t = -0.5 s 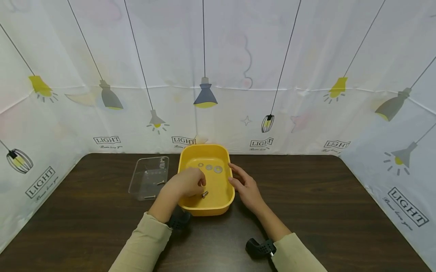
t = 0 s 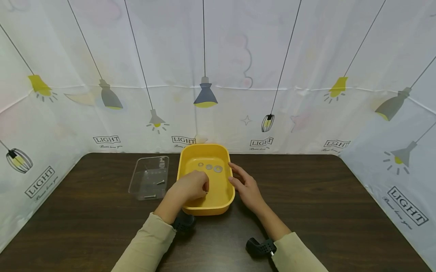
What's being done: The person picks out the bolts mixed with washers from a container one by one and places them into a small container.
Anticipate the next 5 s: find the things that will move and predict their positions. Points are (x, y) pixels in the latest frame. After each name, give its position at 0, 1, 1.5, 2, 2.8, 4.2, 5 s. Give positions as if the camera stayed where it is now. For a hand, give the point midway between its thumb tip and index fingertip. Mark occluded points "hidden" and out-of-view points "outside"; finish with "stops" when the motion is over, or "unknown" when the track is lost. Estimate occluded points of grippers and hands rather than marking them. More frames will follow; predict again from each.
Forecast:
silver metal bolt: (206, 193) (194, 177) (180, 172) (170, 169) (162, 171) (162, 175) (162, 177)
left hand: (210, 192) (200, 178) (189, 172) (177, 170) (169, 172) (169, 176) (168, 176)

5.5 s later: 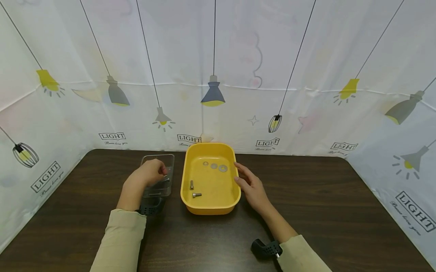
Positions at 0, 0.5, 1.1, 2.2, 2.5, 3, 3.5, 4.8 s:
silver metal bolt: (197, 195) (197, 195) (197, 195) (197, 195) (197, 195) hidden hidden (208, 183)
left hand: (171, 176) (170, 177) (170, 176) (196, 169) (204, 177) (206, 190) (207, 192) (214, 182)

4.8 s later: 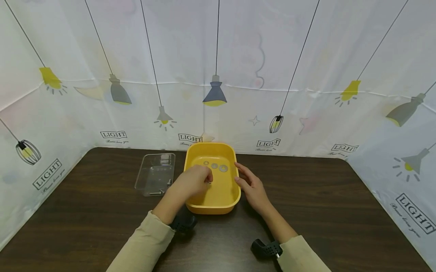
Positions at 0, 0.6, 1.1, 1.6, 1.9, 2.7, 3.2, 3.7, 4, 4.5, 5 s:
silver metal bolt: (208, 183) (198, 173) (188, 168) (177, 164) (172, 163) (166, 167) (166, 171) (166, 173) (167, 174) (166, 176) hidden
left hand: (215, 182) (206, 172) (195, 167) (185, 164) (178, 163) (172, 166) (173, 170) (173, 172) (172, 173) (172, 174) (176, 168)

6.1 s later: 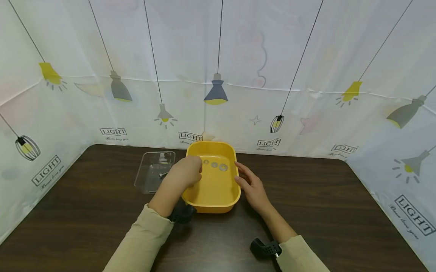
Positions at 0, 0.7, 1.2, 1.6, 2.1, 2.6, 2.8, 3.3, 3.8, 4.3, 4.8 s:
silver metal bolt: hidden hidden hidden hidden hidden hidden hidden (210, 179) (193, 166) (172, 159) (165, 160)
left hand: (205, 174) (210, 177) (211, 174) (215, 177) (217, 177) (214, 177) (215, 179) (217, 179) (201, 167) (180, 160) (171, 160)

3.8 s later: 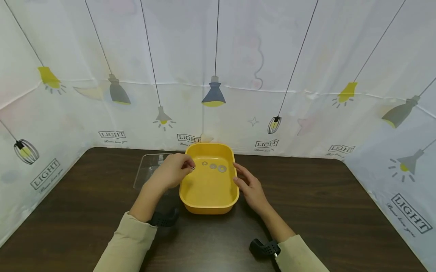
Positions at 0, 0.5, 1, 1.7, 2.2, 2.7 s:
silver metal bolt: (192, 168) (171, 161) (164, 162) (161, 170) (163, 175) hidden
left hand: (200, 168) (178, 162) (170, 162) (167, 169) stops

